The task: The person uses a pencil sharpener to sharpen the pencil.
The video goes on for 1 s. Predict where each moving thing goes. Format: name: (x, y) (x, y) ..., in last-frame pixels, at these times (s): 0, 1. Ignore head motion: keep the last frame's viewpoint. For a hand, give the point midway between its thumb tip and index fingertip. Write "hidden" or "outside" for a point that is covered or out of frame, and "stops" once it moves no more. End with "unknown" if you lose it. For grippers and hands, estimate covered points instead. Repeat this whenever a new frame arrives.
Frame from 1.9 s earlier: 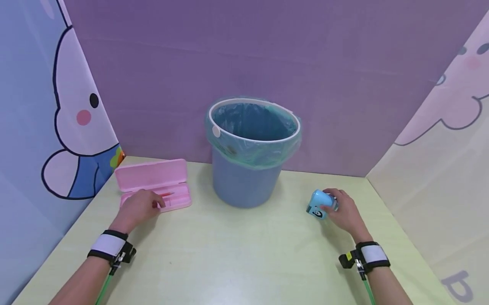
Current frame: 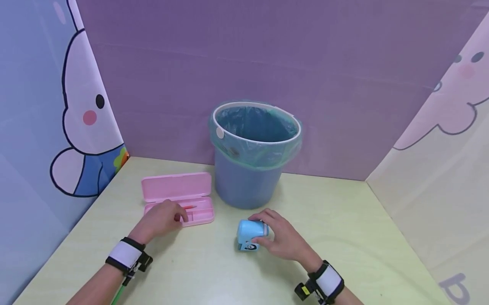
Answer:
left hand: (186, 218) (175, 203)

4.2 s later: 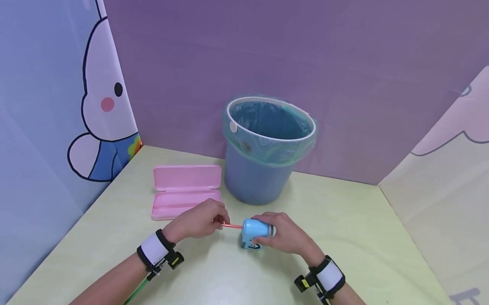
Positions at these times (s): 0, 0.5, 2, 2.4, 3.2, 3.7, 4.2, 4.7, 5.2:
left hand: (224, 223) (226, 224) (231, 224) (248, 214) (255, 231) stops
right hand: (249, 227) (250, 227) (249, 226) (274, 215) (266, 242) (266, 246) (265, 248) stops

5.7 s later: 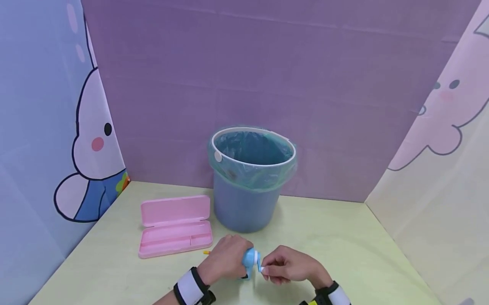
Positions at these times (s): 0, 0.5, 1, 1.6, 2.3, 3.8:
right hand: (263, 267) (262, 262) (263, 255) (262, 251) (260, 247) (259, 240)

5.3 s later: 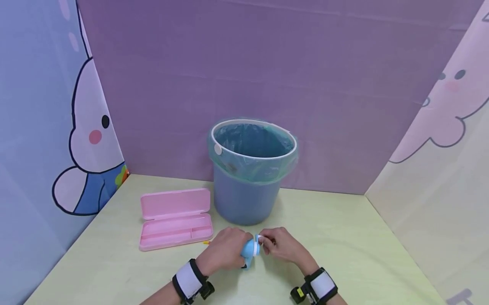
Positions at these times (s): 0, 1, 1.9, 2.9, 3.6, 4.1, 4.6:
right hand: (256, 237) (256, 249) (256, 264) (260, 266) (260, 262) (261, 259) (260, 257)

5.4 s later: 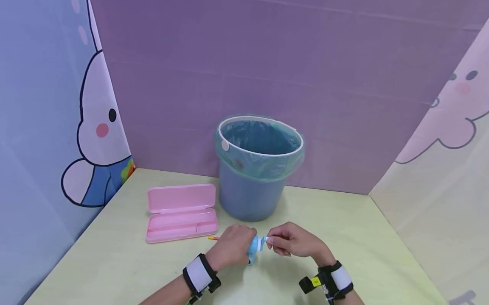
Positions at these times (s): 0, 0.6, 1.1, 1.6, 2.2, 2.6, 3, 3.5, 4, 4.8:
right hand: (267, 240) (265, 236) (263, 231) (262, 230) (261, 230) (261, 232) (261, 238) (260, 249) (260, 258) (265, 260)

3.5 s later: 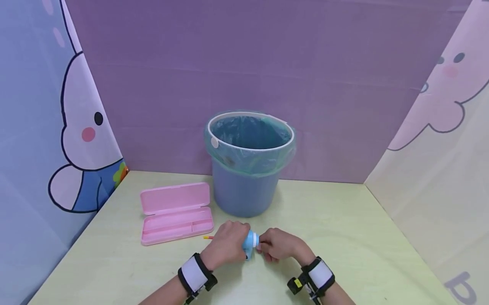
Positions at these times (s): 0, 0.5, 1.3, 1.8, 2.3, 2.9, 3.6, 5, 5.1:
right hand: (257, 245) (257, 254) (261, 256) (263, 250) (263, 242) (260, 233) (258, 226) stops

